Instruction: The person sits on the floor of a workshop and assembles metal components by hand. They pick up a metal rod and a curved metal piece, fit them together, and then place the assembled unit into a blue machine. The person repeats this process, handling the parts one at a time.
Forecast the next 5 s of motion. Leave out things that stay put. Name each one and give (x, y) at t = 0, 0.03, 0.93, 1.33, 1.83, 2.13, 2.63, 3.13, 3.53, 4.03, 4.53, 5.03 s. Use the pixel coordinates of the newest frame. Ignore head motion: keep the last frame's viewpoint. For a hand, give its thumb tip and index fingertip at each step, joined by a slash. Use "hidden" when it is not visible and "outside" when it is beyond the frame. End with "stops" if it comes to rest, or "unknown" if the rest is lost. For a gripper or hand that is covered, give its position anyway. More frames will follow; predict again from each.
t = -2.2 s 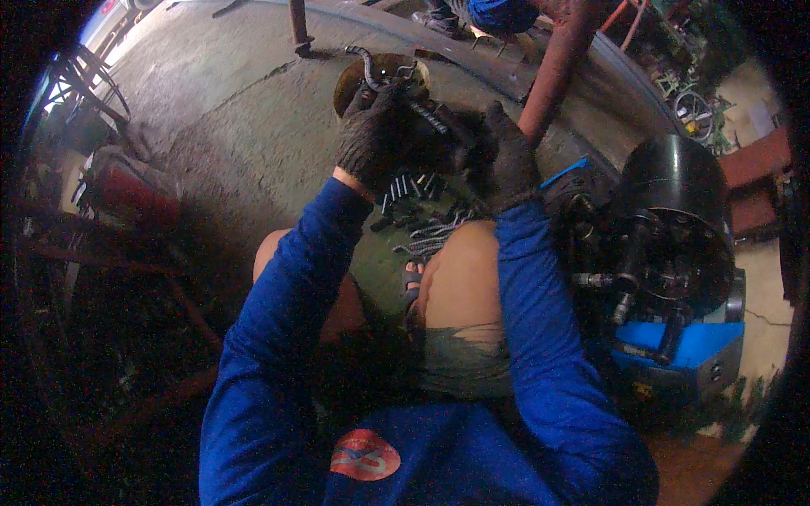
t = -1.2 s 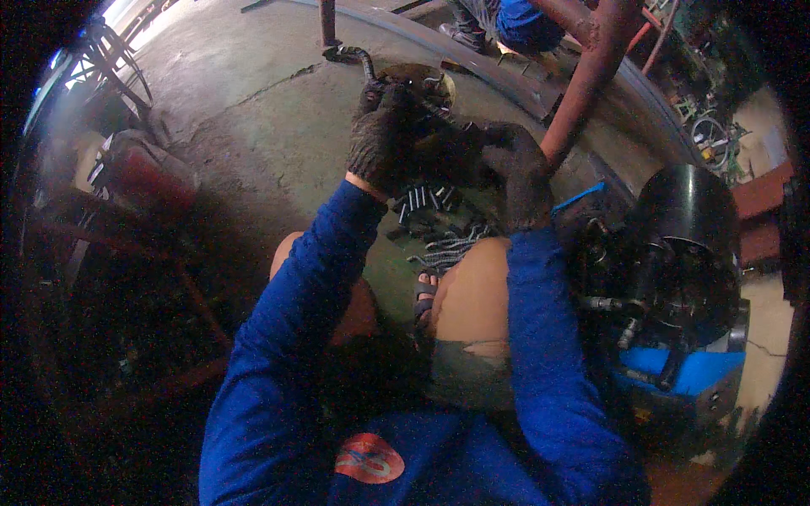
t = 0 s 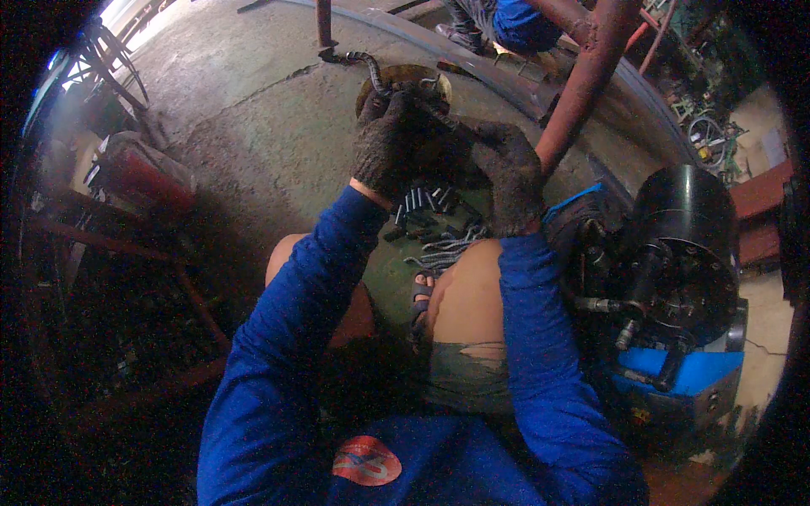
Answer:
short smooth metal rod: (468, 133) (468, 133) (472, 130) (469, 131) (481, 146) (480, 148) (478, 152) (477, 153) (479, 153) (466, 133) stops
left hand: (428, 115)/(424, 87) (430, 119)/(426, 89) (419, 96)/(422, 79) (424, 100)/(424, 87) (431, 114)/(432, 86) (427, 111)/(432, 88) (423, 96)/(429, 87) (424, 105)/(427, 93) (421, 100)/(429, 88) (422, 118)/(419, 103) (404, 96)/(414, 88) (404, 96)/(418, 86)
right hand: (479, 147)/(474, 130) (480, 146)/(473, 129) (497, 137)/(489, 121) (496, 139)/(479, 128) (495, 135)/(480, 125) (505, 126)/(476, 121) (518, 122)/(469, 121) (515, 122)/(467, 121) (504, 125)/(464, 122) (466, 149)/(470, 134) (467, 144)/(471, 130) (481, 145)/(476, 131)

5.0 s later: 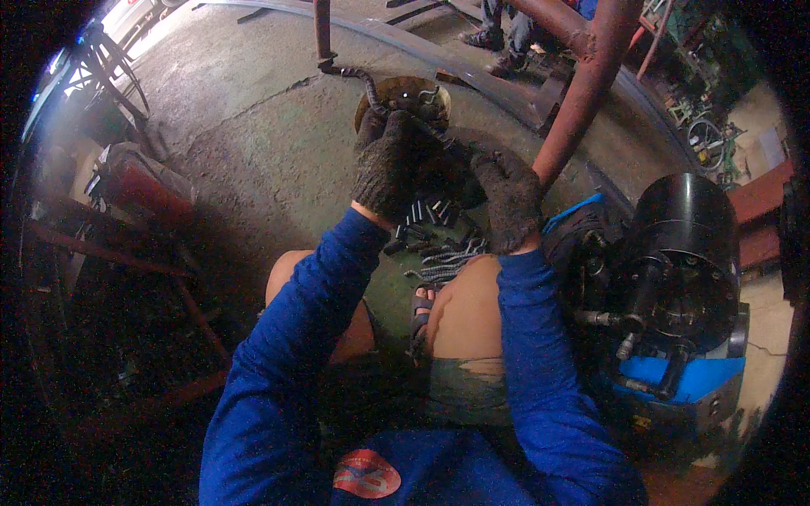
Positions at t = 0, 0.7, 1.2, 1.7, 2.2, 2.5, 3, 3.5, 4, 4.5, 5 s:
curved ribbed metal bar: (389, 111) (395, 114) (395, 114) (395, 114) (396, 113) (397, 111) (397, 112) (398, 110) (401, 108) (397, 110) (515, 178)
short smooth metal rod: (466, 153) (463, 153) hidden hidden hidden hidden hidden (467, 155) (469, 155) (495, 207) (525, 280)
left hand: (401, 113)/(416, 101) (417, 115)/(420, 102) (416, 117)/(423, 105) (418, 116)/(422, 104) (418, 118)/(422, 103) (422, 124)/(424, 98) (420, 118)/(423, 103) (433, 135)/(435, 118) (448, 148)/(452, 127) (422, 115)/(430, 104) (524, 206)/(531, 199)
right hand: (479, 161)/(473, 146) (484, 162)/(475, 145) (481, 165)/(475, 149) (484, 160)/(472, 141) (482, 165)/(474, 144) (483, 170)/(472, 141) (488, 171)/(473, 145) (484, 170)/(474, 157) (486, 163)/(476, 158) (483, 159)/(471, 142) (525, 306)/(515, 279)

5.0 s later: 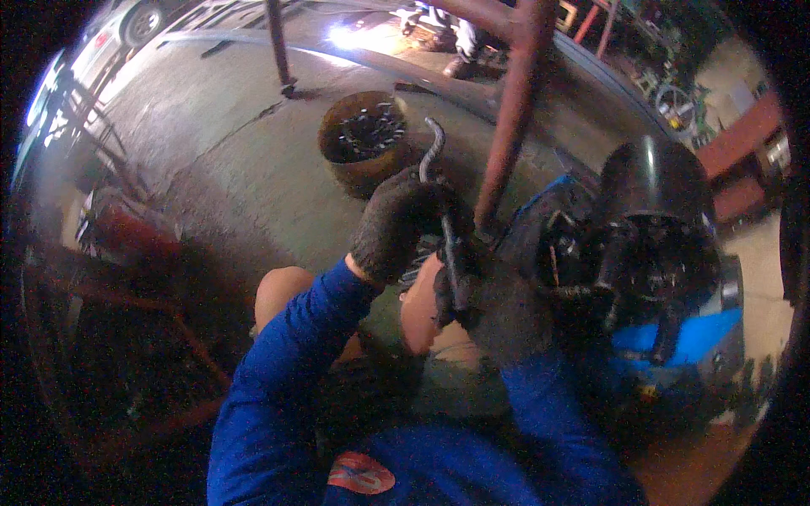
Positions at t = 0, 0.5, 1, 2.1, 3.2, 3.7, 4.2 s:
curved ribbed metal bar: (425, 171) (595, 334) (605, 343) (606, 276) hidden hidden hidden
short smooth metal rod: (452, 259) (569, 426) (571, 397) hidden hidden hidden hidden
left hand: (439, 194)/(448, 187) (529, 396)/(540, 377) (550, 414)/(561, 405) (594, 332)/(604, 302) (581, 248)/(586, 234) (584, 251)/(591, 234) (448, 198)/(457, 169)
right hand: (453, 283)/(443, 260) (592, 407)/(568, 401) (568, 419)/(573, 398) (619, 385)/(607, 376) (601, 388)/(603, 376) (680, 357)/(705, 350) (692, 386)/(705, 379)

